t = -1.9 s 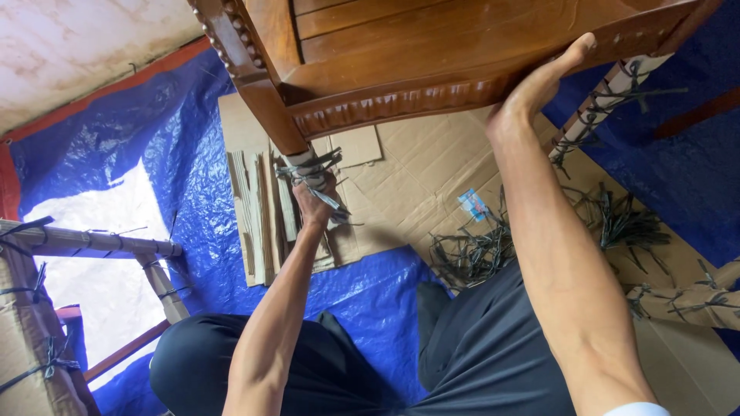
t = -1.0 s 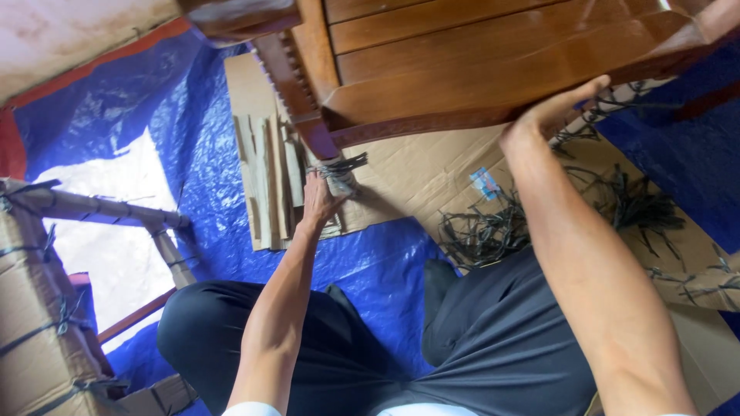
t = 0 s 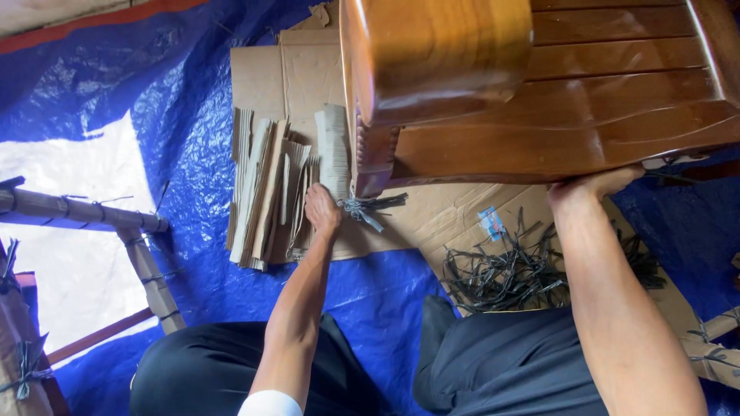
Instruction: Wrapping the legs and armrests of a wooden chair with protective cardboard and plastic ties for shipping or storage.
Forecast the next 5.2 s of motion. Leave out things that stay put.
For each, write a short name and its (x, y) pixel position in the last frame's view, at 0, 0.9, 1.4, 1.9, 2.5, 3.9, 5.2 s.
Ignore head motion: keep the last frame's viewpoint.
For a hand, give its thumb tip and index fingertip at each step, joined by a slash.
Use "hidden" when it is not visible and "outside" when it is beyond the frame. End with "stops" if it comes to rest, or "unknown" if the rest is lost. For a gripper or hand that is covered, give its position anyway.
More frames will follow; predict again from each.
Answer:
varnished wooden armchair: (543, 92) (575, 98) stops
grey cardboard strip: (314, 196) (351, 262) (356, 194) (329, 123) (382, 182) (433, 204) (410, 119)
tangled bunch of dark plastic ties: (503, 272) (503, 272) (503, 272) (503, 272) (503, 272) (513, 237) (494, 281)
left hand: (332, 203)/(321, 189) (353, 306)/(350, 301) (294, 229)/(252, 174) (365, 160)/(320, 101) (377, 82)/(304, 30) (445, 88)/(451, 61) (443, 96)/(356, 65)
right hand: (659, 140)/(634, 126) (405, 277)/(404, 218) (366, 190)/(384, 155) (386, 165)/(380, 143) (582, 215)/(603, 172) (480, 256)/(509, 248) (533, 236)/(529, 228)

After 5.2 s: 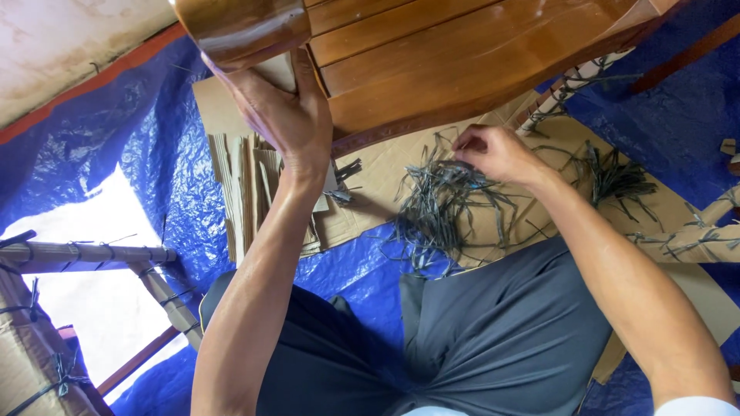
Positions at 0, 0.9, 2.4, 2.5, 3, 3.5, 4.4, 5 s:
grey cardboard strip: (275, 74) (266, 62) (266, 90) (263, 91) (261, 96) (256, 91) (250, 122) (249, 130)
dark plastic tie: hidden hidden (436, 155) (417, 55) (356, 171) (351, 143) (160, 22) (188, 87)
tangled bunch of dark plastic ties: (437, 206) (420, 212) stops
left hand: (297, 49)/(208, 42) (279, 40)/(209, 25) (290, 54)/(199, 35) (287, 60)/(193, 38) (299, 61)/(193, 32) (288, 58)/(174, 18) (194, 43)/outside (189, 61)/(170, 39)
right hand: (457, 156)/(455, 152) (467, 161)/(470, 168) (439, 160)/(440, 171) (451, 90)/(445, 110) (303, 39)/(301, 48) (287, 35)/(291, 39) (266, 71)/(254, 39) (257, 68)/(274, 26)

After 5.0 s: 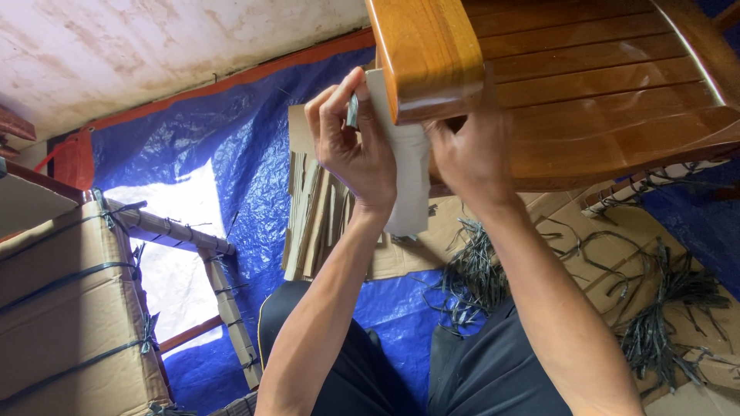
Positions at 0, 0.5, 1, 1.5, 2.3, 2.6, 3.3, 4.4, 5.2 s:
grey cardboard strip: (408, 162) (416, 187) (410, 195) (398, 169) stops
dark plastic tie: (353, 111) (414, 157) (376, 167) (400, 161) (394, 145) (399, 146) (385, 111) (379, 95) (388, 115)
left hand: (363, 92)/(359, 73) (379, 155)/(388, 114) (385, 148)/(390, 126) (400, 154)/(398, 144) (379, 128)/(370, 127) (378, 121)/(399, 127) (340, 91)/(350, 87) (357, 78)/(362, 73) (350, 105)/(356, 98)
right hand: (412, 110)/(439, 81) (427, 138)/(419, 123) (402, 137)/(403, 124) (405, 131)/(406, 125) (390, 133)/(389, 125) (401, 129)/(392, 123) (407, 124)/(409, 122) (449, 115)/(447, 115) (418, 124)/(425, 124)

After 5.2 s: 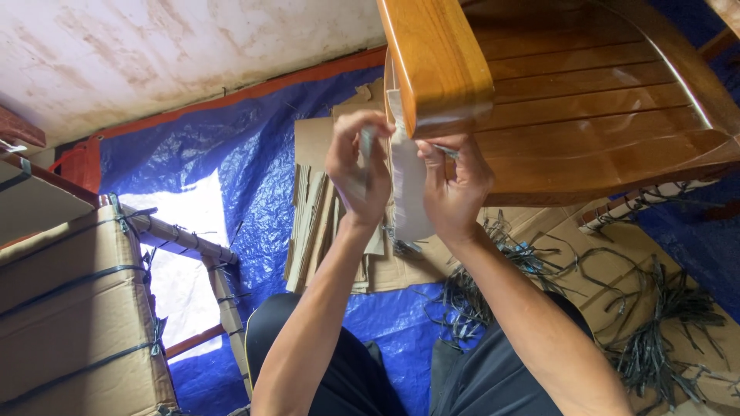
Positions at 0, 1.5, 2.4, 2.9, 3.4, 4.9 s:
dark plastic tie: (395, 131) (407, 139) (419, 138) (412, 141) (396, 126) (394, 123)
left hand: (360, 120)/(365, 114) (400, 136)/(395, 121) (407, 142)/(396, 121) (405, 141)/(398, 126) (382, 123)/(378, 118) (394, 147)/(384, 127)
right hand: (423, 140)/(430, 140) (407, 141)/(418, 145) (411, 137)/(411, 131) (426, 131)/(417, 146) (434, 129)/(423, 137) (445, 142)/(438, 145)

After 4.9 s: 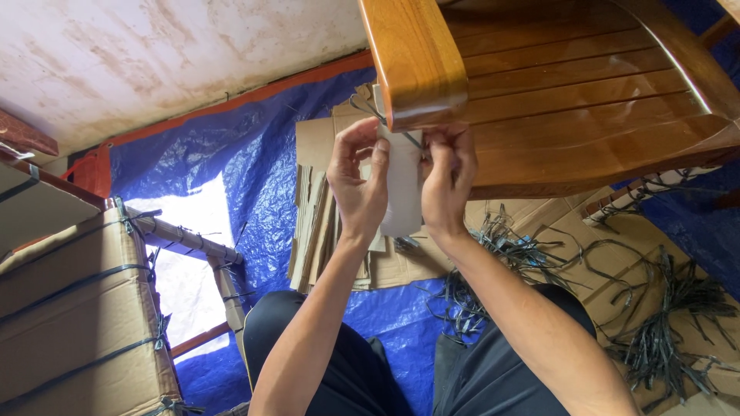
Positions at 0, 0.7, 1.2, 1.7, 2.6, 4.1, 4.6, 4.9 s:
grey cardboard strip: (401, 168) (400, 166) (388, 188) stops
left hand: (387, 143)/(377, 125) (380, 148)/(371, 123) (366, 182)/(352, 180) outside (475, 385)/(464, 389) (416, 305)/(412, 306) (418, 282)/(397, 265) (425, 267)/(393, 250)
right hand: (438, 137)/(432, 141) (437, 127)/(429, 133) (564, 101)/(539, 99) unknown

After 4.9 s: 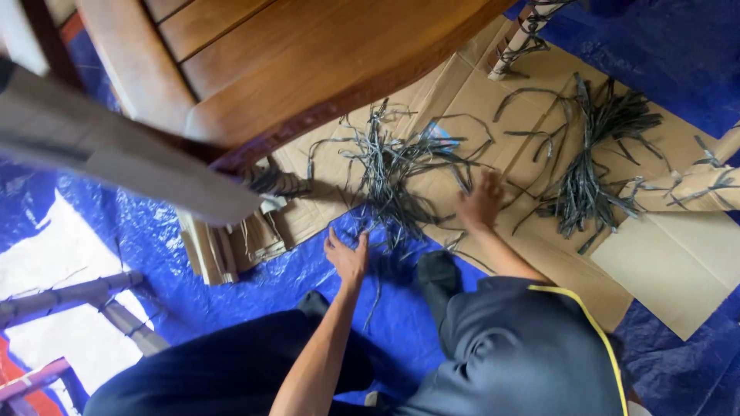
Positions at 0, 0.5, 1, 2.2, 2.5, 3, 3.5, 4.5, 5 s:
tangled bunch of dark plastic ties: (387, 173) (387, 173) (398, 195) (395, 192) (378, 197) (364, 208) (328, 233) (356, 204) (365, 228)
dark plastic tie: (518, 94) (518, 94) (518, 94) (527, 120) (483, 146) (447, 184) (449, 253) (400, 185) (438, 186)
left hand: (366, 233)/(327, 228) (371, 217)/(342, 212) (377, 225)/(354, 207) (402, 240)/(398, 210) (394, 260)/(386, 227) (355, 266)/(364, 245) (383, 258)/(383, 244) (383, 240)/(383, 231) (375, 211)/(374, 198)
right hand: (462, 190)/(489, 166) (456, 185)/(468, 164) (504, 186)/(517, 160) (514, 138)/(531, 141) (474, 167)/(482, 164) (452, 191)/(460, 192) (426, 207)/(430, 224) (394, 198)/(408, 213) (422, 191)/(418, 208)

